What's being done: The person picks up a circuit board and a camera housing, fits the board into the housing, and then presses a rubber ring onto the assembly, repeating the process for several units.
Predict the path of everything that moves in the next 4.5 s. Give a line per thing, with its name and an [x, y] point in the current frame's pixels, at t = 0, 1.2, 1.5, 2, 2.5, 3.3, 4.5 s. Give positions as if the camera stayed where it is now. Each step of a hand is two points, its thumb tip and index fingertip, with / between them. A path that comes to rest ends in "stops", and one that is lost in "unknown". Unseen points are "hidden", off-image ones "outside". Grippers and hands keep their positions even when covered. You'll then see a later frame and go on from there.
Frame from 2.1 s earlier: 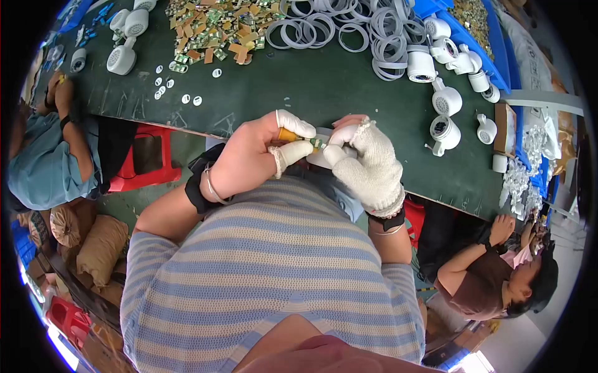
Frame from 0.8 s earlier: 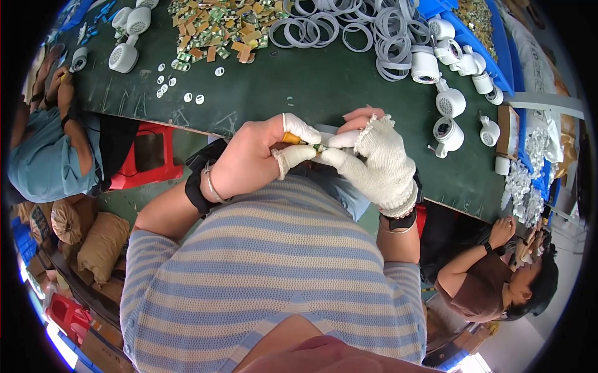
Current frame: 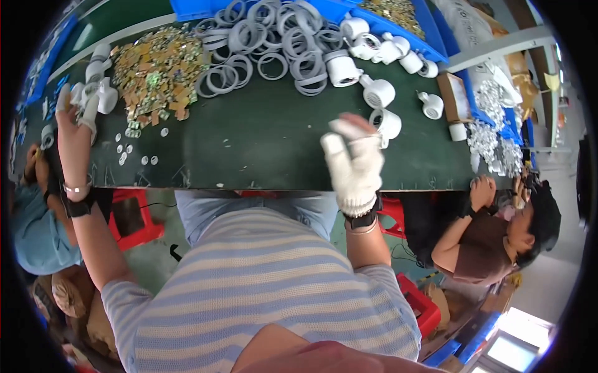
white camera housing: [386, 124] [229, 181] [242, 178] [245, 151] [246, 153] [297, 151] [277, 183]
gray rubber ring: hidden [273, 165] [268, 155] [256, 171] [256, 170] [304, 154] hidden
left hand: [88, 103]/[71, 88] [236, 205]/[247, 152] [248, 197]/[259, 163] [253, 195]/[240, 121] [259, 197]/[238, 123] [234, 156]/[218, 115] [254, 172]/[266, 157]
right hand: [330, 141]/[340, 124] [295, 174]/[286, 174] [286, 179]/[277, 168] [275, 182]/[277, 159] [273, 178]/[273, 159] [291, 130]/[297, 129] [277, 166]/[281, 161]

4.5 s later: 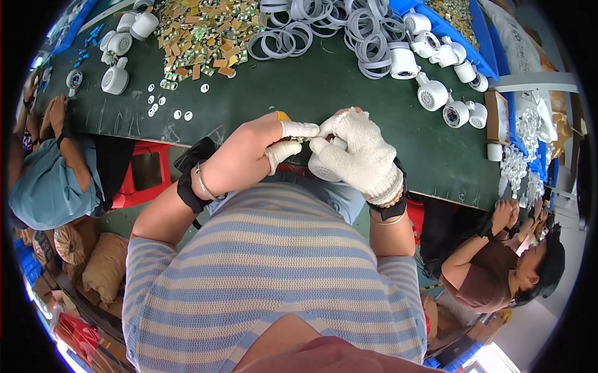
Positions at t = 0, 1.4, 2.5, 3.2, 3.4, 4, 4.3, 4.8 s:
white camera housing: [326, 162] [319, 144] [134, 48] stops
white camera housing: [432, 94] [432, 94] [274, 135] [287, 135] [296, 148] [289, 146] [269, 114] [254, 121]
gray rubber ring: hidden hidden hidden [362, 112] [342, 132] [296, 118] [298, 60] [317, 87]
left hand: [294, 146]/[310, 133] [279, 144]/[277, 129] [247, 103]/[289, 106] [295, 162]/[297, 105] [292, 167]/[311, 124] [294, 146]/[302, 109] [261, 102]/[274, 88] [249, 112]/[256, 92]
right hand: [320, 144]/[325, 139] [310, 150]/[317, 130] [303, 101]/[300, 59] [399, 113]/[363, 109] [382, 118]/[345, 127] [336, 146]/[341, 135] [341, 121]/[344, 104] [281, 56]/[281, 46]

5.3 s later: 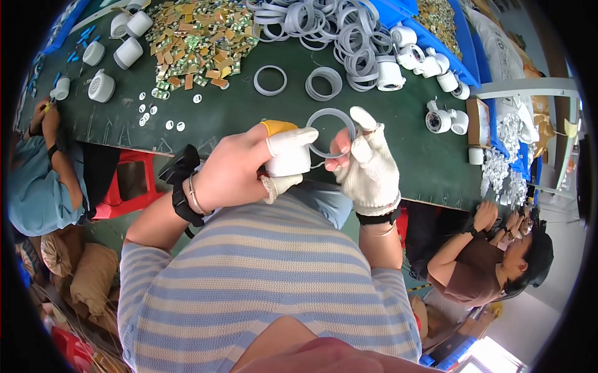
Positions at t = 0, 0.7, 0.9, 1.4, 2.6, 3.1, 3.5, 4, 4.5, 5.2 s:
white camera housing: [288, 157] [300, 139] [299, 141] [298, 145] [358, 136] [311, 169] [302, 174] [303, 175] [305, 177] [306, 179]
gray rubber ring: [331, 133] [307, 159] [305, 164] [302, 163] [356, 132] hidden hidden hidden hidden hidden
small green circuit board: hidden hidden hidden hidden hidden hidden [294, 147] [290, 139] [295, 155] [294, 168]
left hand: [294, 178]/[310, 137] [296, 185]/[292, 104] [297, 190]/[292, 109] [298, 187]/[293, 113] [195, 92]/[199, 84] [278, 127]/[283, 111] [286, 134]/[290, 120] [282, 137]/[283, 127] [284, 162]/[288, 149] [286, 174]/[289, 162]
right hand: [363, 141]/[350, 110] [330, 176]/[328, 150] [327, 179]/[324, 155] [325, 174]/[322, 153] [343, 154]/[349, 143] [320, 159]/[322, 153] [307, 160]/[309, 155] [308, 156]/[311, 150] [313, 165]/[314, 157] [305, 172]/[307, 164]

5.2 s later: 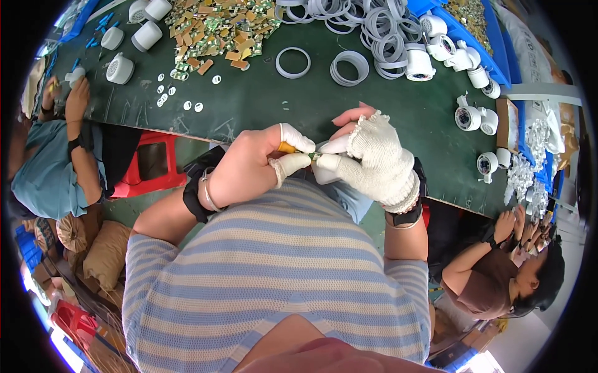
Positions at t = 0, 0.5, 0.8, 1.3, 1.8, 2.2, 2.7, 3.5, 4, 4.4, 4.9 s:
white camera housing: [326, 168] [330, 166] [327, 166] [133, 59] stops
white camera housing: [467, 117] [467, 117] [467, 117] [471, 117] [297, 153] [246, 129] [300, 151] [320, 122] [319, 125] [314, 118] [314, 117]
gray rubber ring: [292, 62] [292, 62] [292, 62] [292, 62] [292, 62] [317, 81] [333, 134] [327, 140] [326, 148] [325, 144] [322, 139]
small green circuit board: [313, 156] [308, 152] [304, 143] hidden hidden hidden hidden hidden hidden hidden hidden
left hand: [305, 161]/[308, 149] [302, 156]/[303, 145] [290, 149]/[291, 137] [176, 66]/[152, 31] [290, 167]/[297, 103] [252, 140]/[258, 89] [298, 165]/[325, 127] [315, 170]/[311, 90] [314, 176]/[310, 90] [317, 170]/[304, 86] [318, 172]/[301, 82]
right hand: [325, 160]/[327, 152] [316, 161]/[319, 152] [309, 151]/[314, 142] [462, 110]/[483, 110] [307, 135]/[310, 94] [326, 100]/[328, 65] [356, 162]/[361, 127] [355, 151]/[350, 135] [356, 156]/[351, 137] [338, 164]/[350, 140] [337, 161]/[346, 139]

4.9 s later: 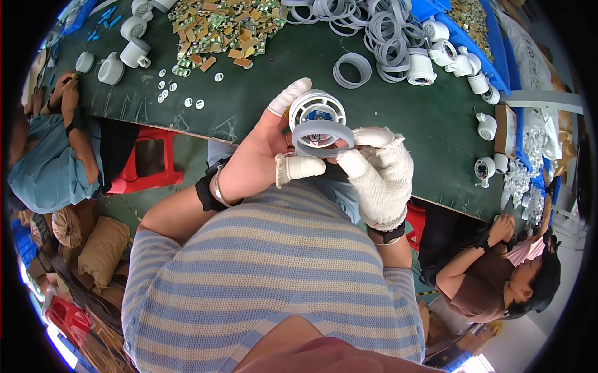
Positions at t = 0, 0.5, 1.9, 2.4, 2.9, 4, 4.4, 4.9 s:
white camera housing: [317, 116] [328, 150] [335, 154] [339, 156] [339, 154] [154, 17] stops
white camera housing: [484, 169] [484, 169] [484, 169] [484, 169] [484, 169] [484, 169] [433, 129] [268, 112]
gray rubber ring: [323, 138] [330, 163] hidden hidden hidden hidden hidden hidden
small green circuit board: hidden hidden [318, 113] [321, 141] [321, 151] hidden hidden hidden
left hand: [318, 171]/[304, 81] [317, 180]/[339, 128] [305, 111]/[314, 98] [313, 152]/[318, 134] [311, 158]/[316, 144] [143, 55]/[127, 35] [303, 151]/[310, 97] [271, 116]/[273, 76]
right hand: [337, 161]/[347, 139] [308, 163]/[331, 115] [356, 139]/[359, 131] [336, 153]/[342, 146] [335, 161]/[340, 153] [470, 148]/[476, 148] [436, 133]/[442, 119] [378, 89]/[374, 79]

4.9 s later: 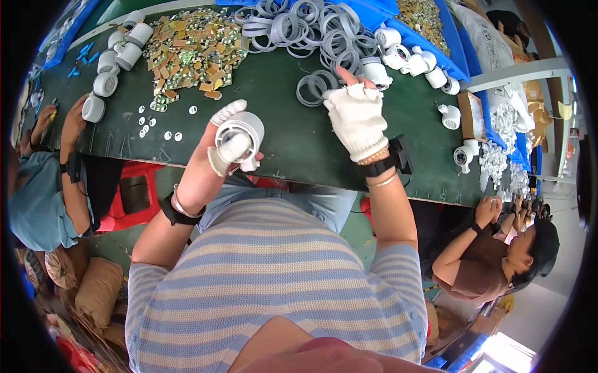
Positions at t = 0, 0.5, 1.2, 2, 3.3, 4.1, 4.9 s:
white camera housing: [239, 138] [267, 154] [280, 139] [296, 161] [303, 178] [300, 180] [162, 124]
gray rubber ring: [322, 86] [302, 143] [287, 159] [298, 169] hidden hidden hidden
left hand: [242, 141]/[241, 105] [264, 172]/[290, 138] [277, 183]/[272, 111] [292, 199]/[303, 148] [276, 165]/[282, 150] [281, 174]/[282, 161] [138, 111]/[132, 99]
right hand: [337, 102]/[331, 94] [314, 164]/[305, 156] [309, 170]/[304, 151] [279, 167]/[287, 134] [300, 166]/[303, 160] [297, 173]/[301, 166] [342, 117]/[350, 96]

